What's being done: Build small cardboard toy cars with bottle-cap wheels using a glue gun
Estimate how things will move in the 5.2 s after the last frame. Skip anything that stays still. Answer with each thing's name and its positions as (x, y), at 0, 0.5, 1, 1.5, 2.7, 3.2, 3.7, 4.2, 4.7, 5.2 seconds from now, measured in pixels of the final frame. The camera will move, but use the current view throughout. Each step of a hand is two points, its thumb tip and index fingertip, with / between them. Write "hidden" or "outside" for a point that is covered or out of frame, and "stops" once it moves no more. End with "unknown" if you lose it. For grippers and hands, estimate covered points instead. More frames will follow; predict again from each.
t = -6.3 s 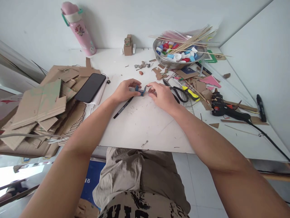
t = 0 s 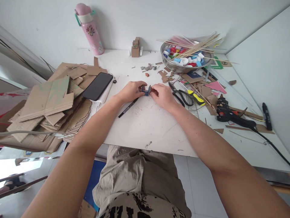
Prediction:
small blue folded cardboard chassis: (146, 92) (147, 92) (146, 91) (145, 91) (147, 74) (135, 70) (139, 72) (145, 75) stops
black scissors: (180, 95) (180, 95) (180, 95) (180, 95) (176, 96) (158, 92) (157, 93) (158, 91) (158, 92) (166, 89)
left hand: (141, 94)/(146, 87) (141, 94)/(146, 88) (141, 96)/(146, 88) (142, 95)/(146, 88) (146, 76)/(142, 82) (135, 72)/(133, 73) (139, 75)/(136, 76) (147, 80)/(138, 79) (148, 80)/(137, 81) (147, 80)/(137, 78)
right hand: (149, 93)/(148, 94) (149, 93)/(146, 96) (146, 94)/(145, 87) (145, 94)/(144, 88) (167, 99)/(177, 102) (149, 101)/(158, 103) (147, 81)/(150, 102) (143, 83)/(152, 102) (140, 84)/(153, 103) (153, 75)/(157, 97)

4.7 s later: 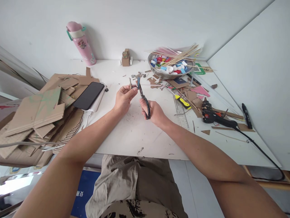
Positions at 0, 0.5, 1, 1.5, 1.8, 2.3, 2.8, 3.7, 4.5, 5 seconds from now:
small blue folded cardboard chassis: (135, 84) (135, 84) (135, 89) (137, 91) (137, 90) (141, 89) (147, 93) (143, 100) (139, 94) (140, 93)
black scissors: (144, 100) (150, 97) (147, 98) (147, 98) (149, 98) (156, 101) (155, 105) stops
left hand: (137, 88)/(127, 89) (136, 88)/(127, 87) (134, 94)/(131, 88) (137, 97)/(134, 91) (136, 97)/(134, 91) (142, 96)/(135, 89) (145, 96)/(140, 92) (141, 104)/(143, 95) (138, 100)/(137, 89) (140, 99)/(136, 90)
right hand: (128, 93)/(143, 110) (140, 84)/(147, 104) (144, 102)/(149, 100) (144, 102)/(148, 101) (145, 101)/(150, 101) (155, 103)/(159, 103) (142, 94)/(146, 86) (141, 101)/(140, 95) (210, 114)/(206, 111) unknown

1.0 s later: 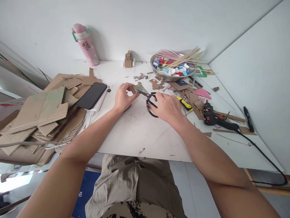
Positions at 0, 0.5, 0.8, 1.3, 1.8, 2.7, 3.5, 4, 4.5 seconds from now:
small blue folded cardboard chassis: (137, 90) (139, 92) (139, 91) (143, 90) (149, 94) (145, 101) (141, 95) stops
black scissors: (150, 99) (149, 99) (151, 99) (158, 102) (157, 105) stops
left hand: (137, 95)/(134, 89) (139, 98)/(136, 92) (138, 98)/(136, 92) (144, 97)/(137, 90) (148, 97)/(143, 93) (142, 105)/(144, 96) (140, 100)/(139, 90) (142, 100)/(138, 91) (142, 99)/(139, 91)
right hand: (146, 103)/(151, 101) (145, 103)/(150, 102) (147, 102)/(152, 102) (157, 104)/(160, 104) (145, 95)/(149, 88) (143, 102)/(142, 96) (212, 116)/(207, 114) unknown

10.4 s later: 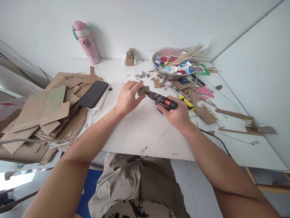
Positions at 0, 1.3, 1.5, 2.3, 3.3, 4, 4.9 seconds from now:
small blue folded cardboard chassis: (143, 91) (143, 97) (143, 100) stops
black hot glue gun: (163, 101) (201, 111) (206, 112) (209, 110) stops
left hand: (140, 94)/(142, 89) (138, 100)/(139, 91) (135, 105)/(139, 98) (135, 106)/(141, 100) (136, 105)/(141, 97) (136, 105)/(142, 99) (143, 109)/(138, 90)

